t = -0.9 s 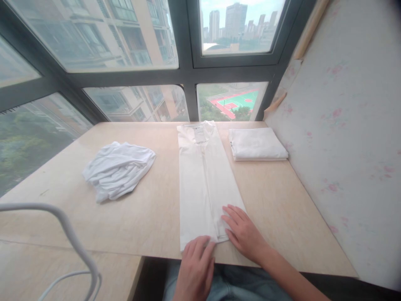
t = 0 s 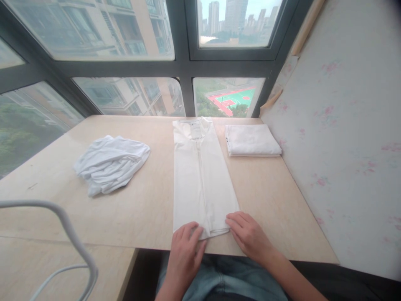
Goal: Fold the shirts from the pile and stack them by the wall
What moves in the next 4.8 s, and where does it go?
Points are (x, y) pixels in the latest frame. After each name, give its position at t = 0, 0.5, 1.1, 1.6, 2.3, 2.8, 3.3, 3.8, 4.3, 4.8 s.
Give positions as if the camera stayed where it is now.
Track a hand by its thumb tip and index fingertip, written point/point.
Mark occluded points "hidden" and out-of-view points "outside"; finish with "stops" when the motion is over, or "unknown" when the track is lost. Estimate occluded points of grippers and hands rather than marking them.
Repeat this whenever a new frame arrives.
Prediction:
left hand: (201, 241)/(204, 230) (210, 236)/(213, 225) (203, 236)/(212, 225) (207, 227)/(213, 223) (213, 223)/(218, 218) (218, 233)/(223, 234) (202, 194)/(202, 179) (203, 193)/(202, 178) (198, 154)/(193, 144) (201, 153)/(193, 145)
right hand: (234, 229)/(225, 224) (234, 225)/(227, 221) (227, 228)/(222, 230) (229, 224)/(222, 223) (240, 220)/(230, 215) (247, 227)/(238, 225) (213, 185)/(208, 175) (220, 188)/(215, 176) (197, 148)/(193, 146) (189, 131)/(191, 126)

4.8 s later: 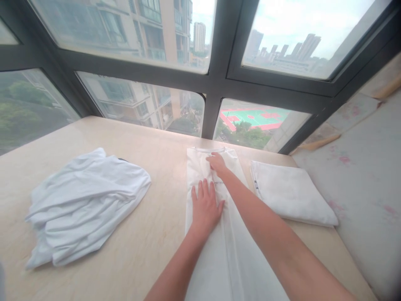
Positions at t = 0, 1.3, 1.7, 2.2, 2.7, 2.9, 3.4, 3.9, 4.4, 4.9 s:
cream-white T-shirt: (222, 230) (226, 221) (226, 221) (225, 222) (225, 224) (225, 225) (228, 252) (233, 282) (242, 296) outside
right hand: (207, 159)/(209, 153) (222, 156)/(223, 152) (222, 155)/(219, 154) (218, 166)/(216, 159) (218, 166)/(217, 156) (232, 186)/(227, 174) (234, 223)/(230, 203) outside outside outside

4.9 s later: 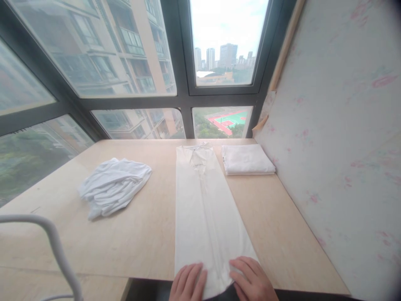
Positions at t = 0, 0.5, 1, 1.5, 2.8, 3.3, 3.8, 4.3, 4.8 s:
cream-white T-shirt: (208, 213) (208, 208) (208, 207) (207, 204) (209, 227) (204, 199) (205, 201) (205, 207) (205, 228)
left hand: (199, 291)/(206, 274) (208, 281)/(210, 268) (185, 288)/(199, 273) (202, 279)/(211, 267) unknown
right hand: (241, 278)/(232, 277) (239, 268)/(230, 266) (242, 273)/(232, 276) (236, 255)/(232, 257) (268, 298)/outside (218, 183)/(218, 177) (222, 184)/(216, 177) (209, 207)/(203, 196) (214, 230)/(205, 214)

